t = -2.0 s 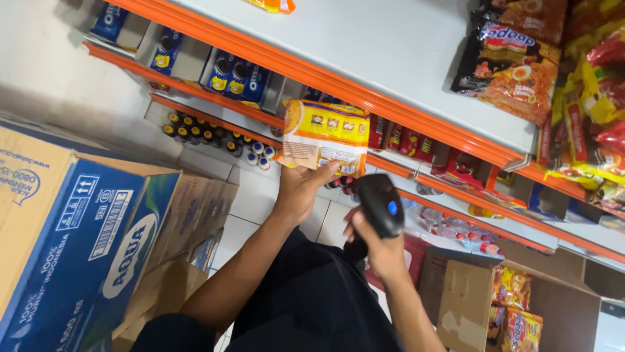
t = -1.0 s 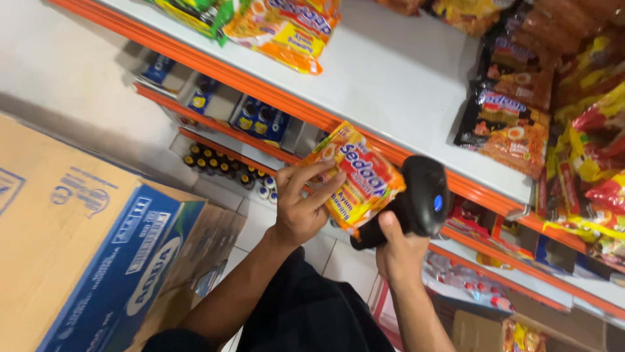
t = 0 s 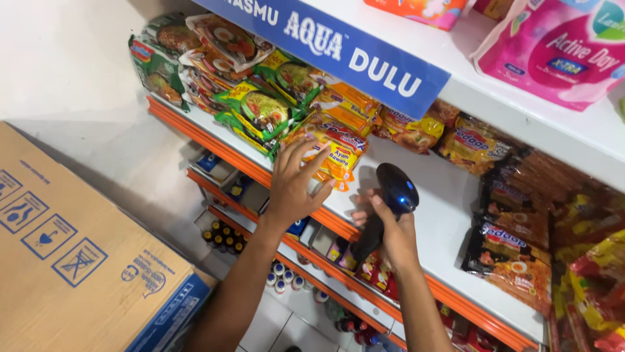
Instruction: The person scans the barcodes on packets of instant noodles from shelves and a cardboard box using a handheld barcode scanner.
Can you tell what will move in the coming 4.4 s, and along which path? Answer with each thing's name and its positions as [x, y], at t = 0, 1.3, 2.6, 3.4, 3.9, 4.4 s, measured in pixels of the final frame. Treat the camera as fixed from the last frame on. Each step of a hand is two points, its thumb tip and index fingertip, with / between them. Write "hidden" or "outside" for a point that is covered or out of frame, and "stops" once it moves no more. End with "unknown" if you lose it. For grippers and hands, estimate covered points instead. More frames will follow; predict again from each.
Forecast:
black handheld barcode scanner: [393, 196] outside outside outside outside outside
left hand: [331, 180]/[328, 151] outside outside outside outside outside
right hand: [376, 198]/[369, 191] outside outside outside outside outside

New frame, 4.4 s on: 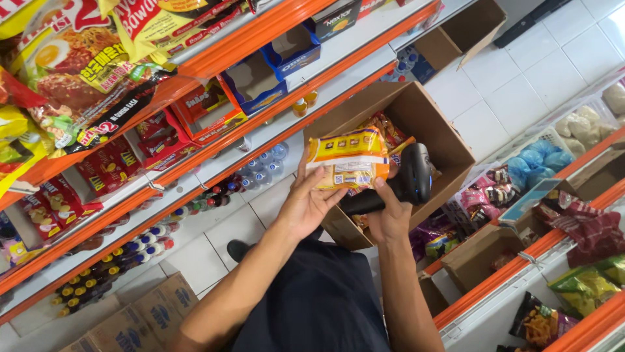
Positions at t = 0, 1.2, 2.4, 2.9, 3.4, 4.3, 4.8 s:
black handheld barcode scanner: [410, 178] [395, 205] [292, 251] [152, 292] [87, 325] outside outside
yellow-orange Sedaap noodle packet: [346, 159] [336, 143] [192, 223] [12, 292] outside outside outside
left hand: [319, 169]/[316, 148] [333, 164]/[331, 143] [214, 238]/[207, 209] [62, 288]/[55, 266] outside outside outside
right hand: [376, 182]/[389, 169] [375, 214]/[376, 197] [279, 270]/[280, 275] [149, 317]/[150, 313] [86, 351]/outside outside outside

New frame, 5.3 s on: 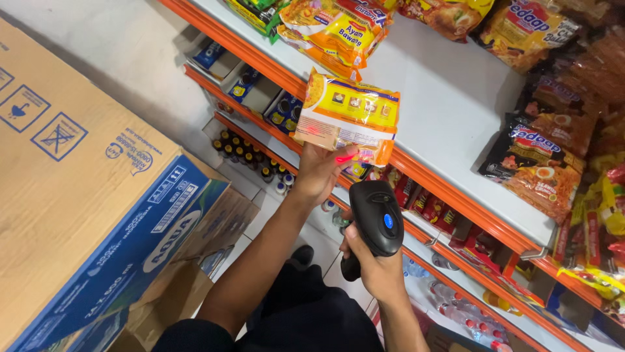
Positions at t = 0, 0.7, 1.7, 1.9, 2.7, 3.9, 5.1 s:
black handheld barcode scanner: [375, 221] [412, 207] [421, 91] [418, 93] [448, 121] outside outside
yellow-orange Sedaap noodle packet: [348, 117] [349, 117] [347, 15] [350, 17] outside stops
left hand: [352, 148]/[346, 121] [357, 140]/[348, 109] [359, 60]/[356, 13] [361, 48]/[346, 4] [375, 92]/[375, 80] outside outside
right hand: [349, 229]/[348, 218] [375, 212]/[383, 193] [404, 92]/[395, 89] [398, 97]/[393, 92] [426, 128]/[420, 111] outside outside

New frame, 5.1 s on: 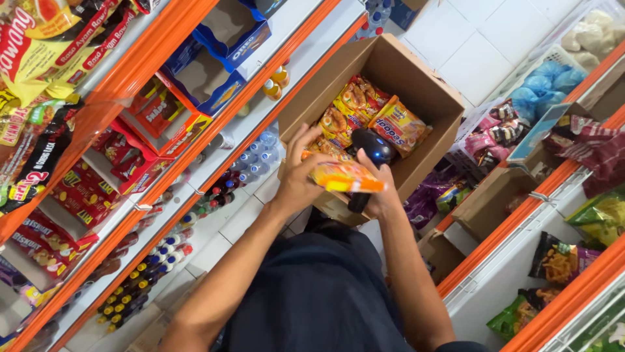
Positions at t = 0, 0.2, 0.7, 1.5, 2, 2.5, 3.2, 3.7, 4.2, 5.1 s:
black handheld barcode scanner: [371, 151] [391, 147] [393, 150] [360, 179] [357, 183] [207, 237] outside outside outside outside
yellow-orange Sedaap noodle packet: [345, 177] [334, 165] [327, 141] [297, 117] [278, 139] [166, 274] outside outside outside outside
left hand: [337, 182]/[334, 158] [331, 174]/[323, 151] [304, 160]/[308, 144] [304, 138]/[309, 127] [293, 168]/[279, 147] [170, 300]/[121, 319] outside outside outside outside
right hand: [362, 153]/[357, 157] [389, 154]/[378, 145] [358, 159]/[370, 151] [341, 191]/[339, 181] [329, 197]/[329, 183] [189, 277]/[193, 245] outside outside outside outside

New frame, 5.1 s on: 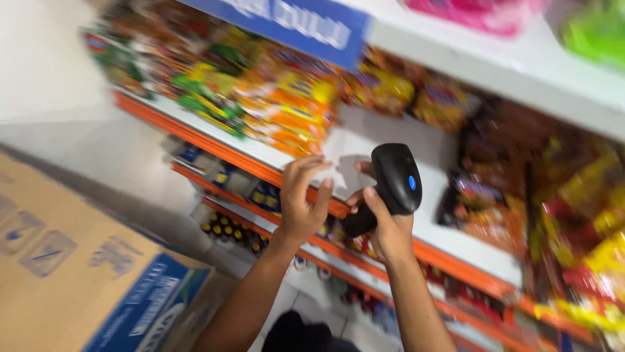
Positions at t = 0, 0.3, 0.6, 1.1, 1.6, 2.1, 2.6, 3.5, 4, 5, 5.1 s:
black handheld barcode scanner: [394, 182] [467, 312] outside outside outside outside outside outside outside outside outside
left hand: [327, 176]/[321, 158] [434, 303]/[437, 301] outside outside outside outside outside outside outside outside outside
right hand: [366, 191]/[372, 164] [438, 307]/[445, 284] outside outside outside outside outside outside outside outside outside

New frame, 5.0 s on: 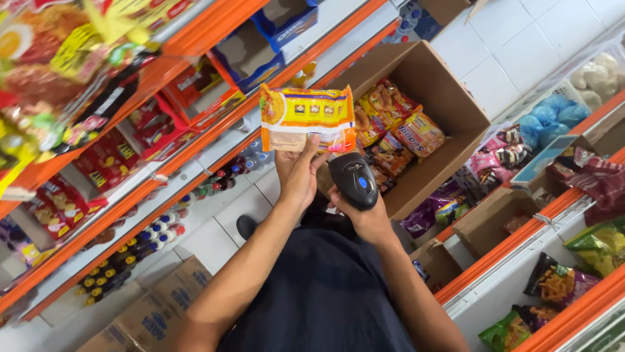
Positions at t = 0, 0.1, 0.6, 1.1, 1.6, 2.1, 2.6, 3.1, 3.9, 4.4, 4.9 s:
black handheld barcode scanner: [353, 182] [352, 183] [303, 173] [189, 238] [123, 296] [99, 309] outside outside outside outside outside
yellow-orange Sedaap noodle packet: [308, 120] [304, 122] [229, 169] [91, 234] [24, 292] outside outside outside outside outside outside
left hand: [315, 138]/[307, 123] [312, 142]/[303, 128] [257, 191]/[240, 166] [130, 243]/[104, 227] [63, 292]/[34, 281] [34, 316]/[3, 304] outside outside outside outside outside
right hand: [333, 197]/[335, 188] [332, 199]/[331, 190] [272, 193]/[282, 175] [178, 260]/[183, 259] [119, 321]/[126, 316] [95, 336]/[99, 329] outside outside outside outside outside

